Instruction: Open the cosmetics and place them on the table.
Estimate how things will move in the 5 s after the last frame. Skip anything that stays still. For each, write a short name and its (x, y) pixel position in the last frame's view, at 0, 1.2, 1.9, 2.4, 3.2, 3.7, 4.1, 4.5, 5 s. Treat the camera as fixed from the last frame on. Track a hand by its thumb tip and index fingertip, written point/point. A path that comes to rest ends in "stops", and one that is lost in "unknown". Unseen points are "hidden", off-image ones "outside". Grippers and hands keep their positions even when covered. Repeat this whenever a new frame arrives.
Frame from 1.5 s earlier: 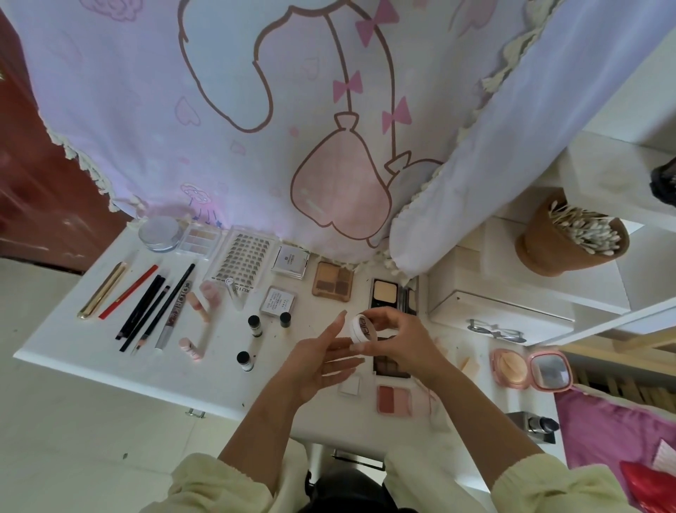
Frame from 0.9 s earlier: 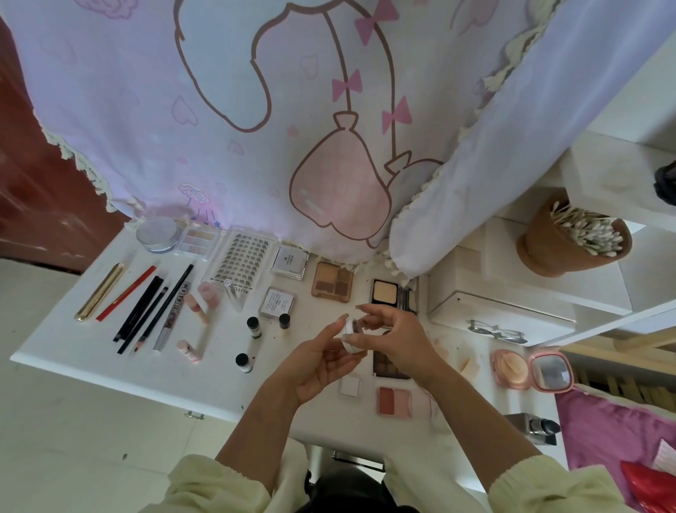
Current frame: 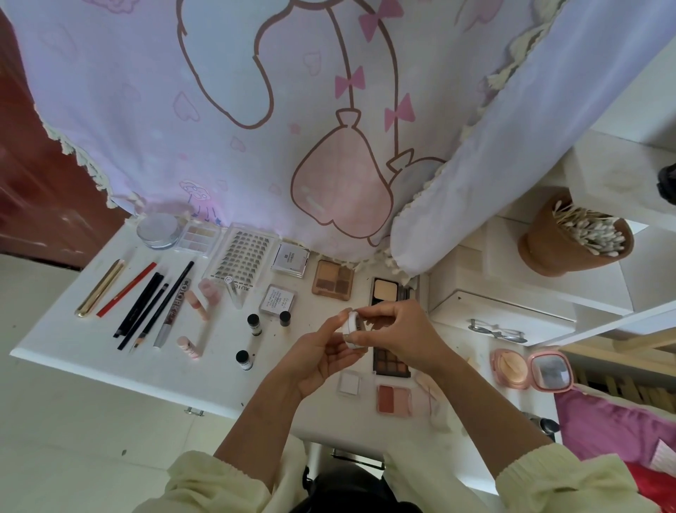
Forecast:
round three-shade concealer pot: (349, 331) (330, 326) (341, 346) (348, 342) (357, 346) stops
clear round lid with black lettering: (356, 327) (376, 318) (356, 327) (345, 319) stops
white lip tint tube: (246, 364) (246, 364) (246, 364) (246, 364) (246, 364) (246, 364) (239, 367) (252, 367) (277, 360)
black lip tint applicator cap: (242, 356) (242, 356) (242, 356) (242, 356) (242, 356) (242, 356) (246, 357) (262, 362) (287, 355)
left hand: (348, 313)/(365, 335) (323, 314)/(334, 323) (336, 323)/(338, 335) (335, 328)/(347, 337) (315, 338)/(324, 333) (238, 377)/(227, 371) (244, 380)/(244, 356) (259, 368)/(258, 359) (282, 360)/(272, 366)
right hand: (348, 336)/(352, 310) (376, 310)/(367, 311) (364, 321)/(364, 315) (359, 318)/(357, 311) (346, 309)/(340, 303) (257, 352)/(260, 346) (237, 356)/(247, 354) (262, 353)/(266, 360) (283, 347)/(291, 352)

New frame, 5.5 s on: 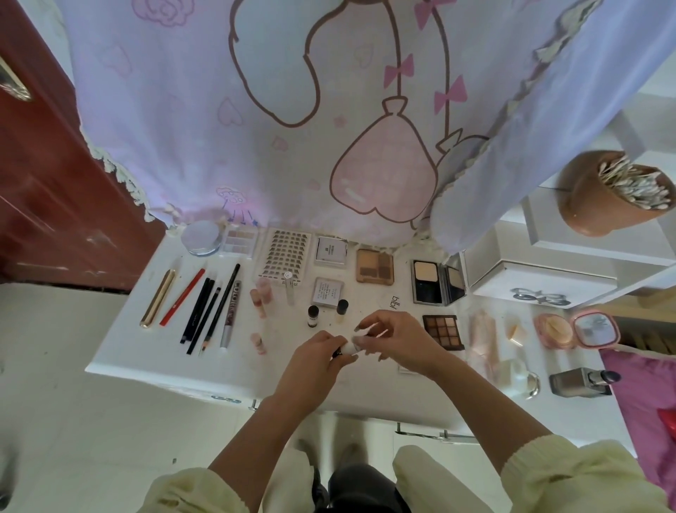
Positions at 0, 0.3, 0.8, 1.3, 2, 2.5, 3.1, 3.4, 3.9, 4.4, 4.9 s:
white lip tint tube: (348, 348) (349, 347) (357, 342) (359, 345) (338, 343) (356, 362) (350, 370) stops
black lip tint applicator cap: (360, 343) (361, 342) (371, 338) (378, 338) (392, 332) (383, 364) (384, 375) stops
white lip tint tube: (313, 319) (313, 319) (313, 319) (313, 319) (313, 319) (313, 319) (313, 319) (313, 319) (313, 319) (311, 325) (324, 327)
black lip tint applicator cap: (313, 311) (313, 311) (313, 311) (313, 311) (313, 311) (313, 311) (313, 311) (313, 311) (313, 311) (313, 311) (336, 313)
left hand: (354, 347)/(346, 346) (355, 347)/(347, 344) (359, 344)/(353, 342) (360, 346)/(359, 333) (346, 340)/(339, 341) (364, 364)/(361, 357) (358, 370)/(353, 361) (360, 383)/(351, 353) (311, 345)/(311, 332) (312, 329)/(313, 316) (328, 329)/(324, 318)
right hand: (354, 336)/(358, 335) (355, 339)/(361, 335) (364, 332)/(370, 335) (372, 344)/(368, 336) (387, 341)/(386, 332) (374, 373)/(376, 364) (377, 379)/(379, 367) (376, 381)/(386, 360) (342, 324)/(343, 308) (311, 308)/(315, 306) (330, 312)/(334, 314)

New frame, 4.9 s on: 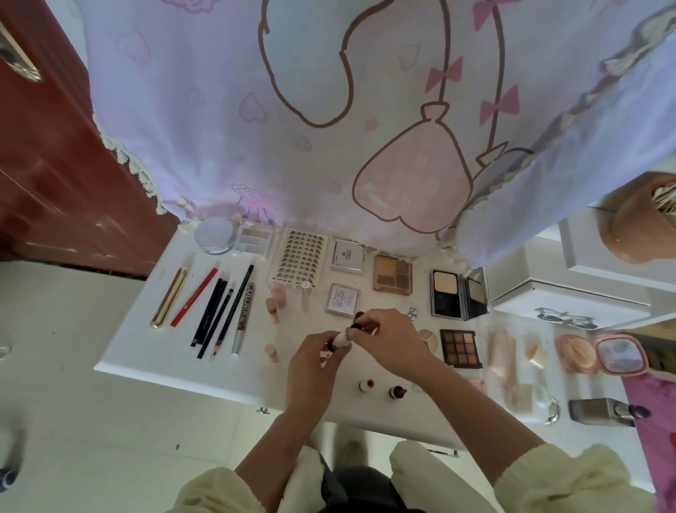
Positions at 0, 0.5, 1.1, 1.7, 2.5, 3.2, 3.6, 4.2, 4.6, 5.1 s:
white lip tint tube: (340, 341) (373, 340) (382, 339) (385, 350) (391, 354) (392, 354) (388, 351) (395, 347) (393, 344) (370, 338)
black lip tint applicator cap: (355, 329) (390, 334) (397, 336) (399, 342) (407, 348) (410, 350) (415, 345) (419, 342) (430, 339) (421, 343)
left hand: (345, 344)/(341, 331) (376, 344)/(375, 333) (383, 339)/(381, 342) (394, 356)/(388, 348) (396, 359)/(394, 356) (392, 359)/(389, 352) (391, 355)/(383, 345) (399, 347)/(394, 337) (395, 343)/(389, 340) (374, 342)/(367, 333)
right hand: (349, 328)/(352, 329) (387, 317)/(388, 334) (393, 317)/(394, 330) (396, 336)/(395, 332) (402, 342)/(402, 341) (406, 356)/(399, 343) (412, 346)/(401, 335) (409, 340)/(410, 329) (417, 338)/(419, 324) (407, 349)/(411, 341)

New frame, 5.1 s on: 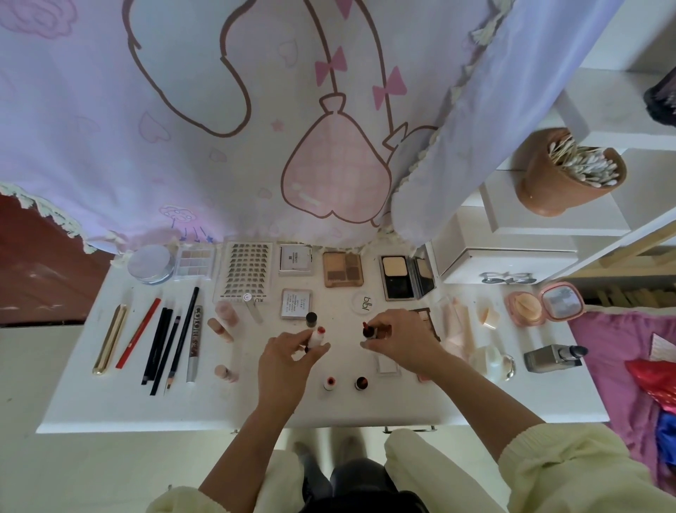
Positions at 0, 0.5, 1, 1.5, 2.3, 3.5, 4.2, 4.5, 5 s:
white lip tint tube: (316, 337) (325, 345) stops
black lip tint applicator cap: (370, 331) (355, 344) stops
cream lip tint tube: (312, 328) (312, 328) (312, 328) (312, 328) (312, 328) (324, 293) (339, 263) stops
black lip tint applicator cap: (311, 318) (311, 318) (311, 318) (311, 318) (311, 318) (336, 281) (357, 253) (358, 254) (363, 258)
left hand: (326, 340)/(319, 332) (335, 349)/(332, 340) (334, 347)/(330, 337) (335, 351)/(328, 341) (291, 360)/(298, 343) (332, 297)/(329, 291) (340, 266)/(345, 258) stops
right hand: (359, 339)/(363, 331) (346, 344)/(352, 339) (347, 341)/(352, 336) (348, 341)/(352, 333) (345, 336)/(343, 314) (336, 268)/(336, 275) (350, 231)/(362, 249) (352, 241)/(358, 248) (354, 239)/(363, 257)

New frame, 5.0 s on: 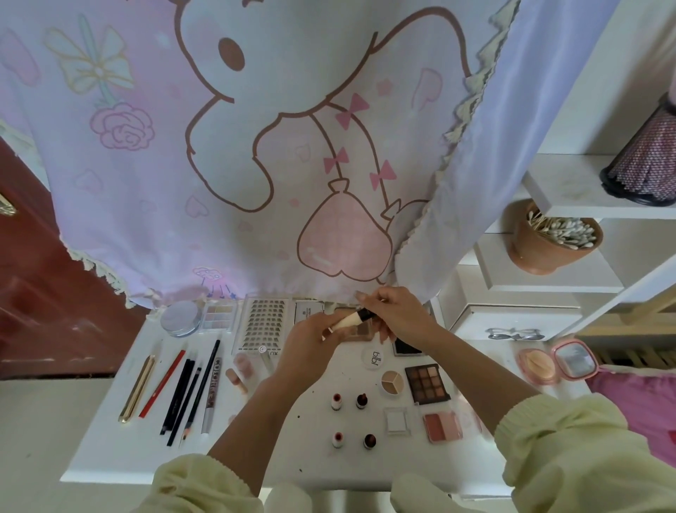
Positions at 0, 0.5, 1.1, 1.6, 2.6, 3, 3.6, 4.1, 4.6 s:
cream lip tint tube: (348, 322) (348, 325) (348, 329) (356, 340) (342, 344) (325, 341) (328, 379) (338, 388) (338, 387)
black lip tint applicator cap: (365, 313) (365, 315) (365, 319) (367, 328) (379, 324) (383, 333) (363, 371) (357, 385) (358, 386)
left hand: (347, 324)/(353, 314) (347, 328)/(354, 328) (344, 333)/(351, 336) (365, 350)/(364, 346) (346, 348)/(341, 347) (334, 346)/(321, 369) (340, 375)/(335, 365) (342, 376)/(341, 362) (339, 374)/(336, 360)
right hand: (357, 296)/(366, 313) (359, 305)/(362, 308) (355, 308)/(362, 318) (361, 324)/(361, 324) (371, 329)/(364, 319) (371, 342)/(374, 334) (353, 369)/(359, 361) (350, 371)/(350, 368) (350, 369)/(349, 365)

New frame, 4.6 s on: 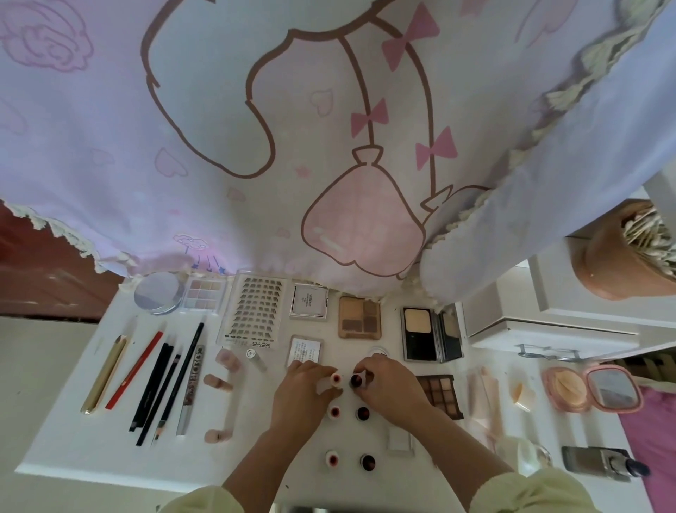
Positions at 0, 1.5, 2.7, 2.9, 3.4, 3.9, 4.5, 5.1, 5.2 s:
cream lip tint tube: (335, 380) (332, 362) (332, 362) (332, 362) (332, 362) (332, 362) hidden hidden hidden
black lip tint applicator cap: (357, 380) (351, 364) stops
tan square contour palette: (359, 317) (359, 315) (388, 353) (390, 360) (384, 351) (375, 342) (363, 357) (367, 359) (359, 357)
left hand: (340, 381)/(337, 362) (343, 318)/(343, 320) (363, 329)/(397, 389) (377, 345)/(413, 371) (374, 367)/(374, 361) (355, 314)/(374, 339) (354, 316)/(375, 330) (355, 320)/(384, 335) (355, 318)/(388, 336)
right hand: (353, 376)/(352, 369) (377, 316)/(380, 324) (410, 343)/(390, 339) (406, 350)/(382, 340) (414, 345)/(392, 335) (382, 361)/(372, 346) (375, 377)/(365, 373) (374, 368)/(365, 351) (387, 349)/(378, 342)

